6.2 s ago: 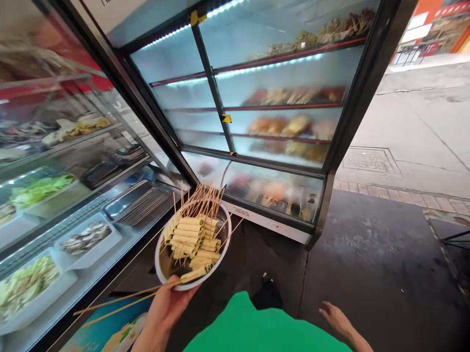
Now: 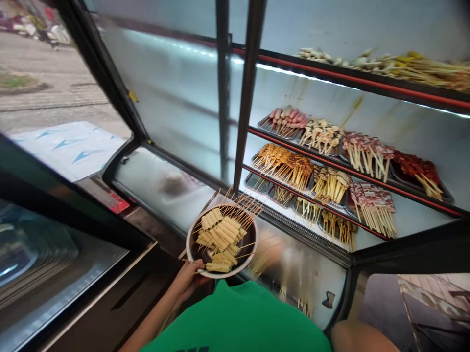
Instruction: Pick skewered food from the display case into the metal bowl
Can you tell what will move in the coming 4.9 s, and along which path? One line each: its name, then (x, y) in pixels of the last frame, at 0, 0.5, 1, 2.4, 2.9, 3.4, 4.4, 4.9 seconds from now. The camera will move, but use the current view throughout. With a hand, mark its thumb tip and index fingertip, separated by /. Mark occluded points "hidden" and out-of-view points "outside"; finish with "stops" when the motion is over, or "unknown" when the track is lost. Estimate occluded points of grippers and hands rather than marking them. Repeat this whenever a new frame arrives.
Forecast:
round metal bowl: (222, 241) (216, 248) (203, 309) (220, 268) (227, 261) (220, 264) (227, 264) (231, 264)
small bunch of pale tofu roll skewers: hidden hidden hidden (255, 176) (257, 175) (258, 175) (294, 205) (293, 201)
left hand: (208, 265)/(200, 264) (192, 276)/(196, 257) outside/(174, 320) (196, 284)/(202, 264) (208, 276)/(206, 265) (199, 281)/(200, 271) (205, 280)/(207, 268) (209, 278)/(210, 266)

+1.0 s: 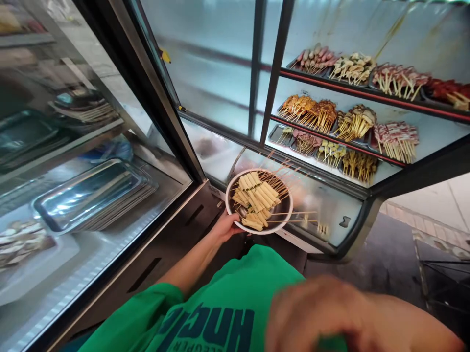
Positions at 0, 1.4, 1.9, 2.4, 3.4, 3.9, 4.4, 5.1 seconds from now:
round metal bowl: (258, 201) (259, 196) (261, 195) (257, 196) (263, 194) (266, 194) (266, 189) (266, 185)
small bunch of pale tofu roll skewers: hidden (282, 126) (283, 127) (285, 127) (318, 153) (318, 152) stops
left hand: (240, 221)/(239, 209) (244, 202)/(244, 195) (250, 201)/(246, 198) (245, 202)/(242, 200) (250, 199)/(248, 196) (252, 198)/(250, 196) (252, 196)/(250, 194) (252, 192)/(250, 190)

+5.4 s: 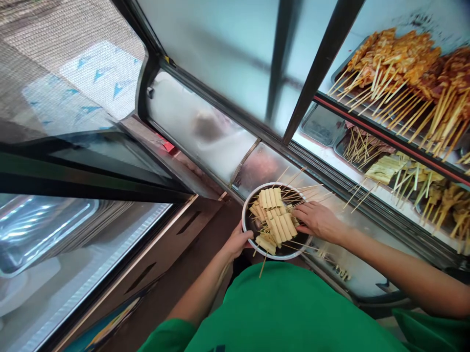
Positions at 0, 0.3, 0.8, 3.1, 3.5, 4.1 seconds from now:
round metal bowl: (277, 221) (276, 222) (276, 225) (272, 215) stops
few tofu roll skewers: (285, 228) (285, 230) (284, 232) hidden (326, 111) (326, 111)

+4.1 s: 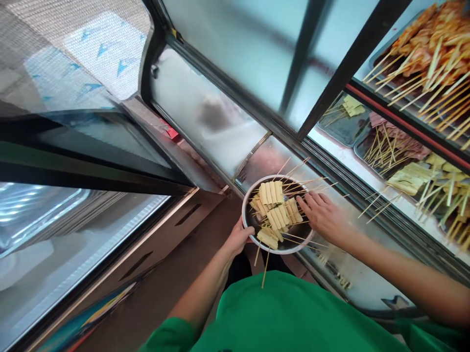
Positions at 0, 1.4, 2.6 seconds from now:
round metal bowl: (278, 214) (287, 211) (287, 211)
large bunch of tofu roll skewers: (272, 193) (295, 196) (295, 192)
left hand: (254, 232)/(254, 217) (261, 227)/(261, 206) (260, 224)/(261, 206)
right hand: (309, 211)/(296, 199) (311, 193)/(314, 193) (338, 189)/(332, 174)

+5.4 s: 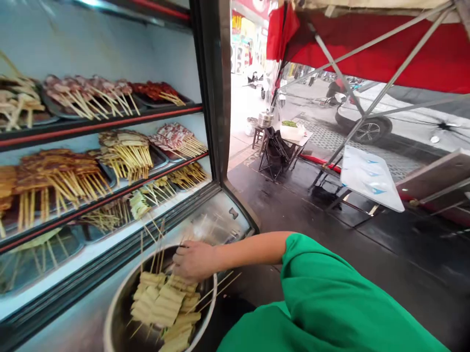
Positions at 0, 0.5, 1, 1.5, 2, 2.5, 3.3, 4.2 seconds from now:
round metal bowl: hidden hidden outside (139, 348) (131, 340) (129, 325) outside (106, 348)
large bunch of tofu roll skewers: (173, 298) (175, 317) (162, 339) outside outside (111, 341) outside outside
right hand: (180, 280)/(179, 269) (192, 297)/(193, 287) (188, 288)/(192, 288) (181, 297)/(161, 296) (141, 317)/(147, 307) outside (124, 321)/(102, 329) (101, 335)/(81, 341)

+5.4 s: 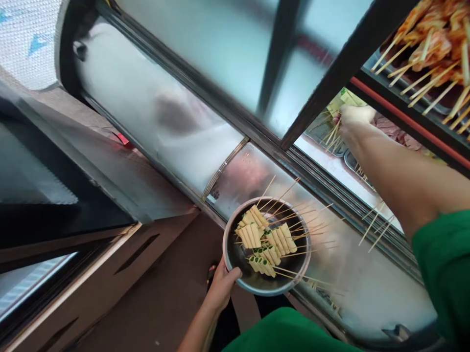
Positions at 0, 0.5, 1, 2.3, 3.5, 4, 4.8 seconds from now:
round metal bowl: (267, 245) (266, 246) (274, 237) (287, 240) (277, 227) (268, 223) (267, 236)
bunch of tofu roll skewers: (251, 229) (249, 224) (257, 216) (289, 220) (359, 112) (362, 117) (362, 117)
tofu roll skewers with green filling: (282, 241) (282, 239) (288, 232) (305, 244) (294, 228) (287, 222) (277, 253)
left hand: (241, 272)/(240, 256) (241, 269)/(239, 257) (245, 264)/(243, 246) (252, 264)/(253, 236) (246, 254)/(245, 231) (236, 255)/(236, 229) (231, 268)/(233, 240)

